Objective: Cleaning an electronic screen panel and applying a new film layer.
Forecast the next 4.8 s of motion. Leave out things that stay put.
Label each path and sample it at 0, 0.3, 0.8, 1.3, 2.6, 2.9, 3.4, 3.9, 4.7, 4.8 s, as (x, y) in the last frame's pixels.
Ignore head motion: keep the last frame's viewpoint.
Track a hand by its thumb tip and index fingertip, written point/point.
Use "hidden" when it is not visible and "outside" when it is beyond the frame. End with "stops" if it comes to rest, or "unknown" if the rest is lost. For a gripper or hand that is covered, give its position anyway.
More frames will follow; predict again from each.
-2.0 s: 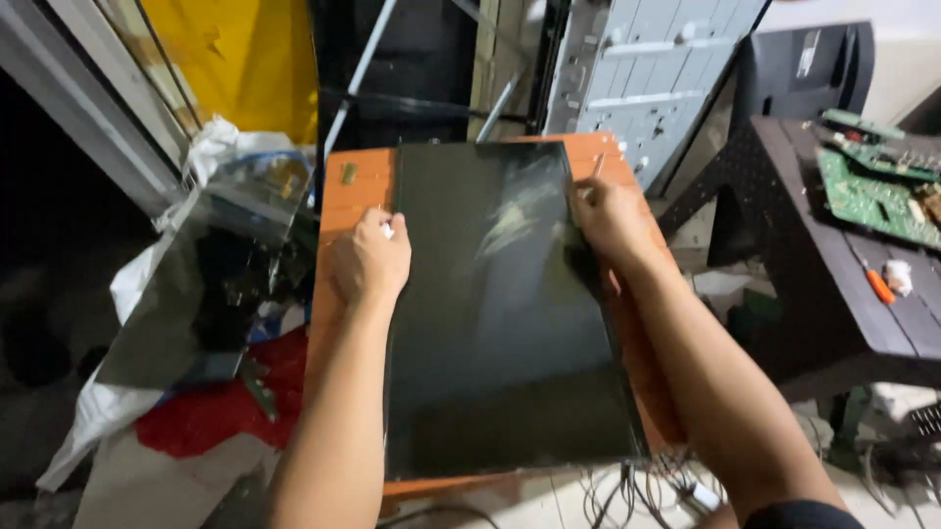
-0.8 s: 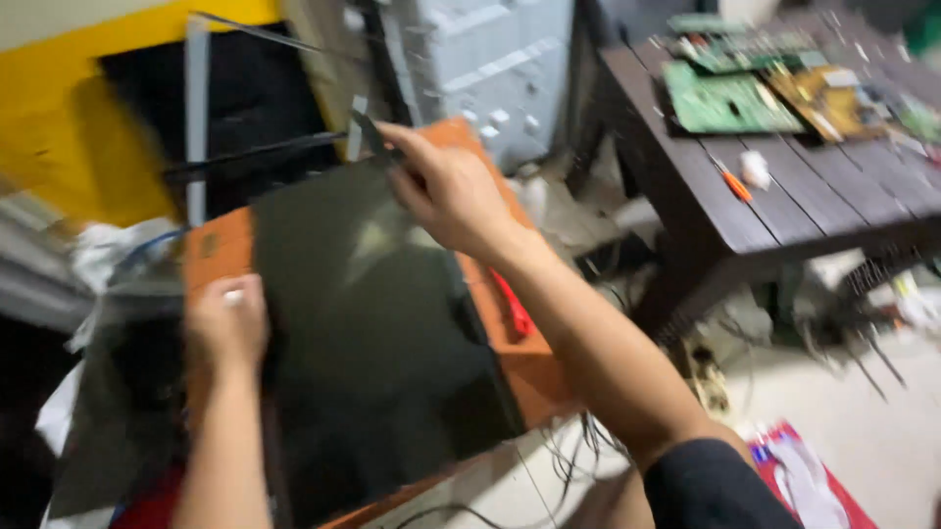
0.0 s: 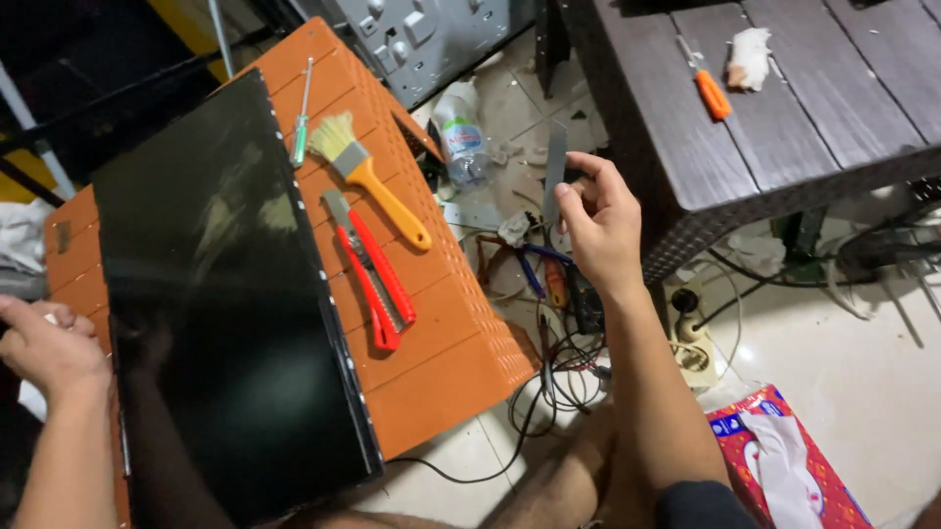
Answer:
crumpled white tissue: (49, 320) (54, 324) (64, 291) (65, 294) outside outside (117, 379) (83, 469) (144, 156) (101, 243)
loose metal cutter blade: (554, 172) (511, 201) (387, 210) (426, 279) (428, 290) stops
left hand: outside/(53, 323) (17, 321)/(32, 309) (85, 288)/(69, 279) (64, 286)/(87, 283) outside outside (92, 370)/(84, 330) (97, 371)/(79, 335) (114, 364)/(115, 327) (118, 362)/(117, 324)
right hand: (563, 194)/(566, 162) (509, 241)/(514, 188) (398, 244)/(382, 199) (429, 306)/(419, 281) (333, 107)/(290, 54) outside (151, 386)/(137, 378) (135, 480)/(109, 471) (172, 192)/(168, 177) (139, 269)/(135, 254)

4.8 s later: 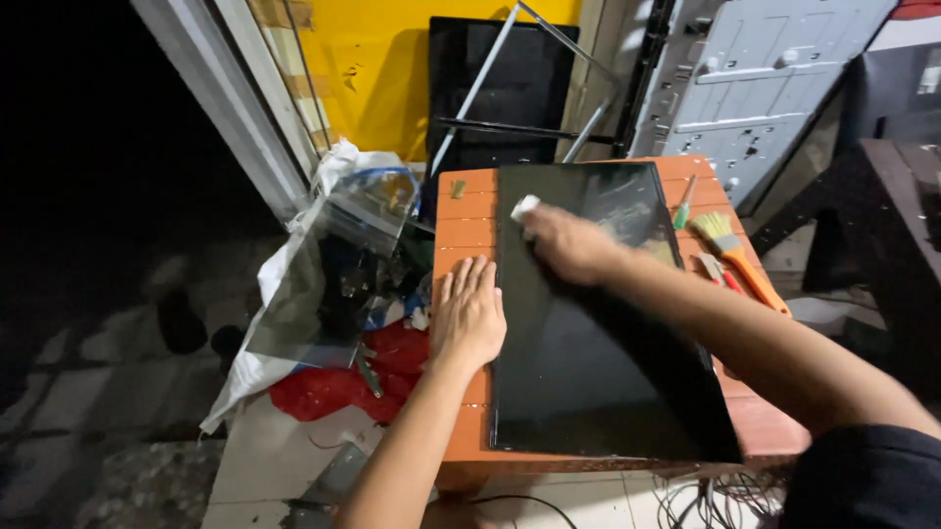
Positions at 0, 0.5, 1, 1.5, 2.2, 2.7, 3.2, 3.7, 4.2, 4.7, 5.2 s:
clear film sheet: (326, 279) (326, 279) (326, 279) (326, 279) (326, 279) (326, 279) (326, 279) (313, 268) (331, 256) (303, 246) (529, 306)
crumpled white tissue: (525, 209) (625, 219) (573, 214) (572, 215) (593, 211) (636, 310) (620, 372) (596, 410) (596, 416) (597, 422) (752, 417)
left hand: (495, 292)/(490, 266) (498, 296)/(494, 269) (498, 295)/(496, 270) (496, 298)/(491, 272) (498, 295)/(493, 269) (497, 297)/(494, 269) (497, 294)/(486, 268) (300, 336)/(297, 354) (302, 322)/(311, 316) (282, 329)/(268, 297) (561, 416)/(535, 376)
right hand: (543, 238)/(530, 227) (616, 271)/(618, 238) (562, 267)/(576, 239) (564, 265)/(573, 230) (570, 263)/(575, 228) (626, 372)/(623, 335) (632, 428)/(615, 388) (629, 457)/(609, 431) (627, 462)/(605, 436) (612, 474)/(599, 438) (788, 443)/(780, 406)

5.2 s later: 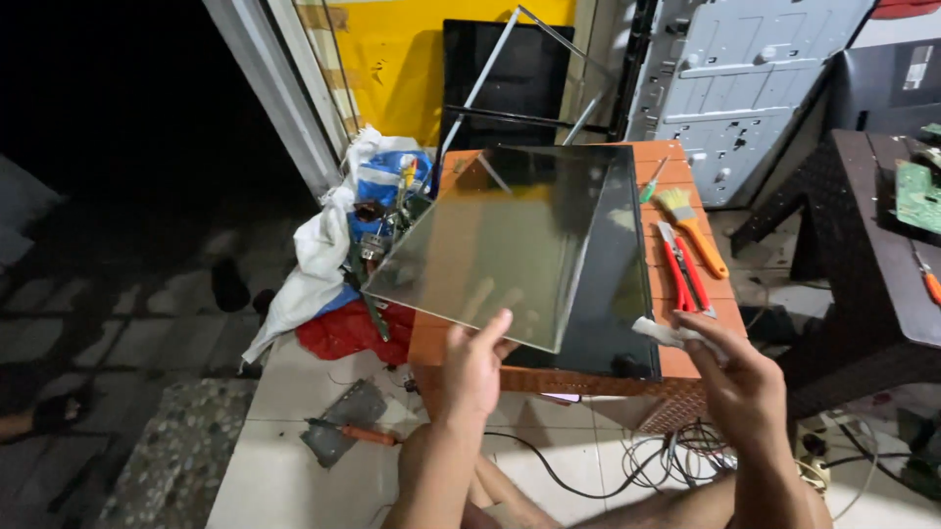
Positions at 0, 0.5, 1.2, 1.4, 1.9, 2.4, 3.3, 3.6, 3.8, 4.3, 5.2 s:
clear film sheet: (497, 247) (535, 257) (524, 242) (528, 244) (530, 245) (532, 244) (543, 248) (554, 253) (559, 252) (556, 245) (546, 245)
crumpled white tissue: (662, 332) (631, 311) (551, 278) (572, 214) (542, 249) (505, 220) (541, 272) (603, 340) (619, 356) (613, 325) (497, 167)
left hand: (503, 321)/(490, 295) (554, 346)/(572, 351) (558, 369)/(522, 315) (559, 372)/(525, 318) (557, 373)/(526, 322) (560, 369)/(525, 317) (576, 381)/(531, 323) (590, 389)/(543, 328) (601, 383)/(551, 326) (600, 372)/(553, 317) (570, 364)/(547, 310)
right hand: (688, 352)/(683, 323) (654, 318)/(642, 295) (571, 324)/(550, 281) (576, 256)/(570, 222) (562, 296)/(550, 255) (516, 254)/(508, 221) (561, 315)/(547, 280) (620, 395)/(605, 353) (641, 402)/(623, 367) (619, 373)/(614, 335) (502, 196)/(497, 171)

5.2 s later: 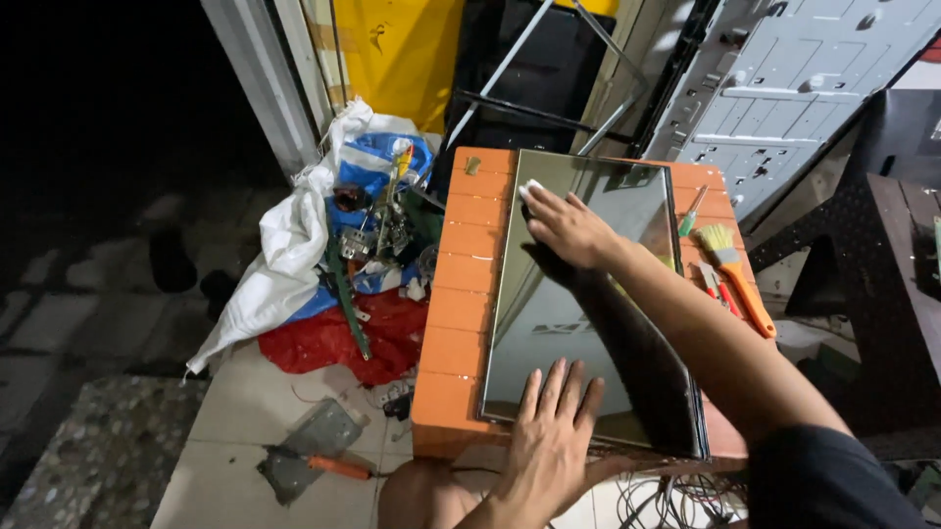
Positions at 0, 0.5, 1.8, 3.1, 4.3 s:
crumpled white tissue: (529, 191) (525, 272) (538, 195) (549, 146) (672, 347)
left hand: (631, 461)/(595, 382) (629, 451)/(592, 379) (646, 455)/(600, 379) (633, 457)/(600, 383) (596, 326)/(576, 276)
right hand: (534, 226)/(527, 194) (546, 324)/(529, 274) (528, 249)/(536, 205) (528, 185)/(544, 150) (636, 412)/(658, 356)

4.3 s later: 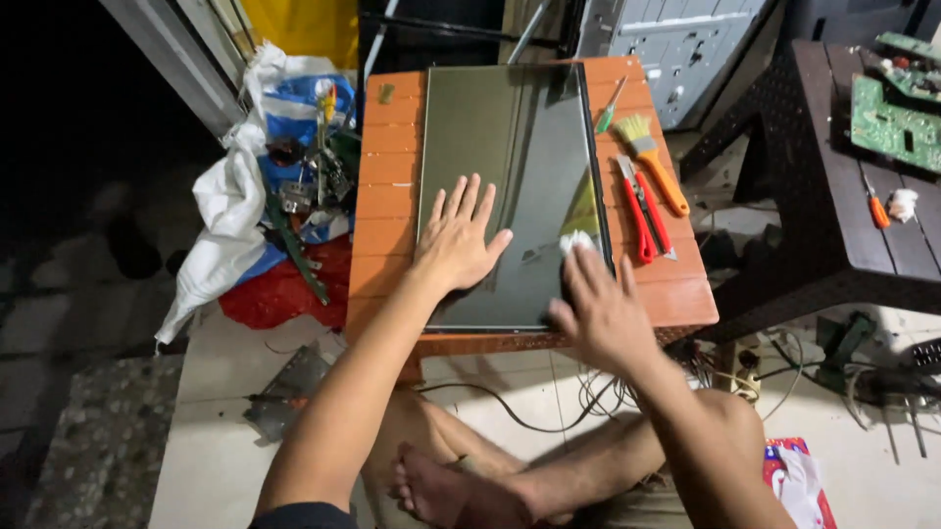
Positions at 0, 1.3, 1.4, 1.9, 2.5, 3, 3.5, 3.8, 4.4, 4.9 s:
crumpled white tissue: (576, 242) (577, 318) (579, 341) (586, 398) (596, 404) (638, 355) (532, 157) (458, 221) (502, 224) (607, 198)
left hand: (509, 235)/(488, 191) (454, 203)/(417, 186) (440, 199)/(414, 199) (425, 195)/(408, 202) (420, 191)/(392, 204) (441, 199)/(408, 197) (460, 262)/(450, 226) (452, 259)/(432, 221) (457, 267)/(434, 227) (460, 271)/(440, 232)
right hand: (548, 307)/(566, 253) (606, 363)/(590, 326) (611, 374)/(602, 340) (619, 407)/(602, 382) (623, 405)/(603, 382) (676, 378)/(661, 342) (514, 219)/(524, 173) (469, 286)/(456, 232) (523, 259)/(500, 235) (636, 203)/(651, 182)

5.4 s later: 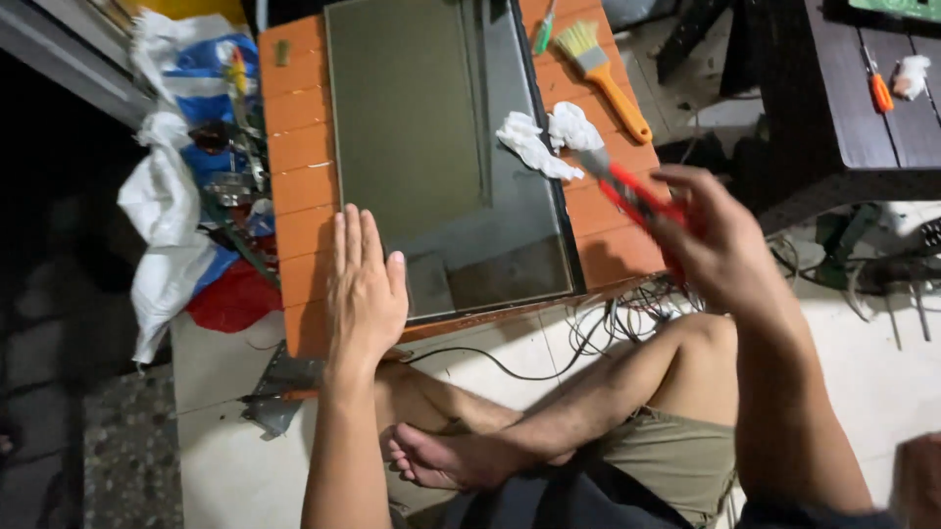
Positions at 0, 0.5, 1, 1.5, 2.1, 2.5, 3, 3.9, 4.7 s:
clear film sheet: (441, 147) (441, 147) (441, 147) (441, 147) (441, 147) (441, 147) (437, 162) (419, 168) (264, 67)
crumpled white tissue: (547, 141) (547, 141) (547, 141) (547, 141) (547, 141) (547, 141) (547, 141) (525, 124) (546, 127)
red utility knife: (640, 206) (638, 323) (638, 322) (638, 324) (641, 323) (642, 331) (669, 302) (637, 260) (637, 260)
left hand: (396, 258)/(366, 215) (401, 255)/(371, 215) (399, 257)/(370, 216) (400, 256)/(370, 215) (401, 257)/(372, 216) (529, 318)/(478, 227) (495, 284)/(507, 241) (455, 290)/(484, 261) (135, 231)/(129, 224)
right hand: (650, 226)/(649, 185) (659, 355)/(638, 322) (665, 359)/(644, 322) (664, 361)/(645, 325) (674, 346)/(646, 309) (662, 343)/(636, 306) (694, 313)/(667, 274) (552, 137)/(544, 114) (560, 144)/(562, 129)

